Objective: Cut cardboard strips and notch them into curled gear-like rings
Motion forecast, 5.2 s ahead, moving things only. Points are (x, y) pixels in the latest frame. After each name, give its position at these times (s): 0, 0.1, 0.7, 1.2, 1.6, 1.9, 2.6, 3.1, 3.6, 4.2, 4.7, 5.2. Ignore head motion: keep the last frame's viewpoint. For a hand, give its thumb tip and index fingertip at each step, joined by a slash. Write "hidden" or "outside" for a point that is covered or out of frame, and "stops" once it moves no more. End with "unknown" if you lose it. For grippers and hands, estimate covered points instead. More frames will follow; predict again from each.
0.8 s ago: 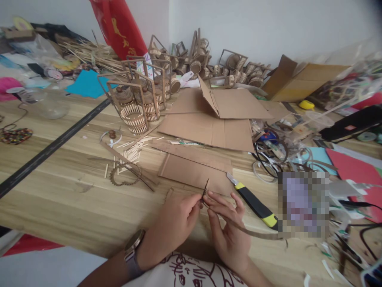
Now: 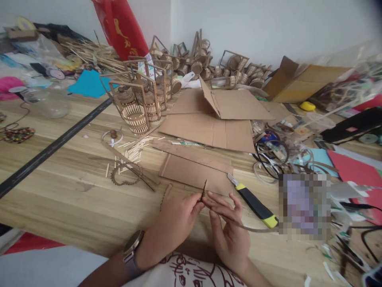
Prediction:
thin brown paper liner strip: (246, 228) (246, 227) (242, 226) (247, 225) (250, 222) (251, 218) (253, 223) (253, 221) (252, 218) (252, 225) stops
left hand: (197, 203)/(201, 208) (197, 202)/(202, 206) (193, 202)/(195, 213) (193, 202)/(197, 213) (193, 203)/(199, 212) (194, 203)/(199, 213) (198, 201)/(202, 209) (197, 203)/(202, 210) (198, 201)/(205, 202) (193, 202)/(201, 207) (200, 202)/(208, 198) (195, 203)/(202, 207)

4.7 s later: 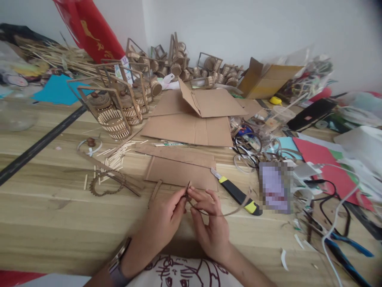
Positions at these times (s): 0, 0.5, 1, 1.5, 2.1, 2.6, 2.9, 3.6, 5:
corrugated cardboard strip: (186, 195) (184, 197) (186, 196) (186, 196) (186, 195) (185, 196) (186, 198) (186, 199) (148, 195)
thin brown paper liner strip: (232, 213) (231, 211) (231, 206) (231, 207) (230, 204) (231, 202) (236, 205) (236, 208) (259, 144)
left hand: (184, 199)/(192, 195) (180, 201)/(187, 205) (183, 199)/(190, 202) (180, 200)/(188, 206) (180, 200)/(188, 200) (180, 200)/(189, 201) (180, 202)/(189, 202) (180, 202)/(187, 204) (184, 202)/(191, 201)
right hand: (195, 207)/(192, 208) (195, 209)/(192, 209) (198, 206)/(196, 203) (198, 208)/(197, 207) (197, 208)/(193, 203) (199, 207)/(197, 206) (203, 208)/(200, 207) (201, 208)/(198, 208) (242, 147)/(244, 156)

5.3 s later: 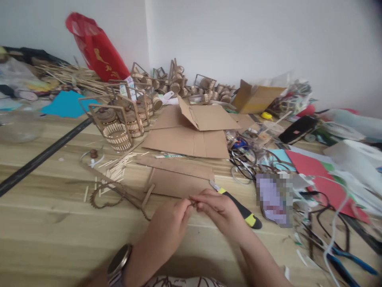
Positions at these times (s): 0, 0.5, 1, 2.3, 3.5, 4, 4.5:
left hand: (186, 207)/(188, 214) (189, 203)/(194, 203) (189, 203)/(189, 209) (189, 205)/(188, 213) (184, 214)/(191, 220) (184, 205)/(190, 211) (183, 206)/(189, 213)
right hand: (197, 205)/(187, 202) (198, 201)/(191, 198) (194, 210)/(189, 207) (194, 207)/(191, 208) (191, 207)/(200, 215) (194, 203)/(192, 206) (195, 204)/(190, 204)

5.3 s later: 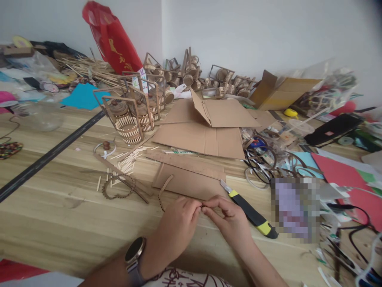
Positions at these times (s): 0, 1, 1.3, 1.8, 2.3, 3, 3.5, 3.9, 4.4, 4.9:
left hand: (194, 208)/(200, 210) (192, 213)/(200, 222) (196, 212)/(205, 216) (198, 210)/(201, 214) (201, 216)/(196, 213) (202, 210)/(192, 207) (203, 211)/(198, 208) (201, 209)/(202, 209) (203, 213)/(201, 216) (200, 210)/(193, 210)
right hand: (203, 205)/(202, 209) (197, 211)/(208, 219) (200, 210)/(198, 203) (199, 213)/(208, 221) (200, 214)/(203, 223) (210, 209)/(201, 205) (212, 207)/(202, 203) (207, 207)/(202, 206) (201, 211)/(210, 220) (204, 212)/(195, 203)

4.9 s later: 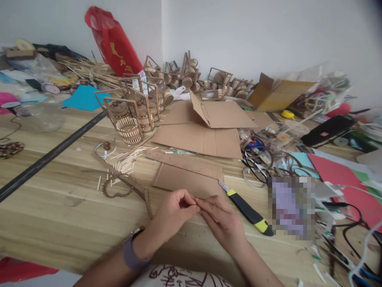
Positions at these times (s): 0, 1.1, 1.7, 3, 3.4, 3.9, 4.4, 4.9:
left hand: (198, 208)/(192, 208) (201, 213)/(199, 218) (201, 206)/(194, 209) (198, 213)/(193, 215) (198, 209)/(190, 208) (200, 214)/(195, 216) (200, 213)/(188, 211) (202, 215)/(189, 212)
right hand: (202, 209)/(193, 200) (200, 211)/(205, 218) (202, 208)/(191, 198) (196, 211)/(194, 214) (196, 208)/(188, 204) (198, 212)/(204, 220) (197, 213)/(187, 204) (198, 214)/(193, 212)

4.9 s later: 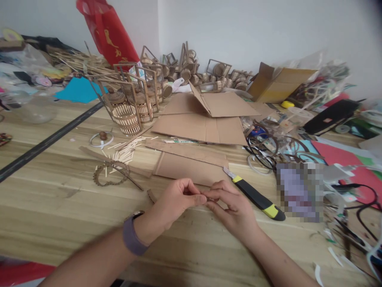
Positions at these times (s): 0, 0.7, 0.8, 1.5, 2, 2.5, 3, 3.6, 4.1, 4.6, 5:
corrugated cardboard strip: (205, 197) (203, 192) (203, 193) (206, 190) (208, 190) (210, 201) (208, 199) (206, 201) (211, 208) (206, 201) (210, 211)
left hand: (210, 199)/(195, 197) (206, 195)/(195, 195) (205, 194)/(195, 194) (201, 193)/(205, 192) (202, 194)/(207, 196) (215, 201)/(207, 201) (213, 201)/(208, 206) (207, 203)/(205, 208) (219, 210)/(209, 213) (208, 203)/(202, 208) (218, 213)/(208, 217)
right hand: (205, 199)/(200, 197) (204, 197)/(200, 195) (203, 197)/(199, 192) (205, 194)/(202, 185) (209, 191)/(212, 182) (211, 204)/(215, 200) (210, 202)/(208, 195) (208, 202)/(204, 199) (207, 208)/(209, 206) (207, 203)/(203, 201) (208, 213)/(208, 210)

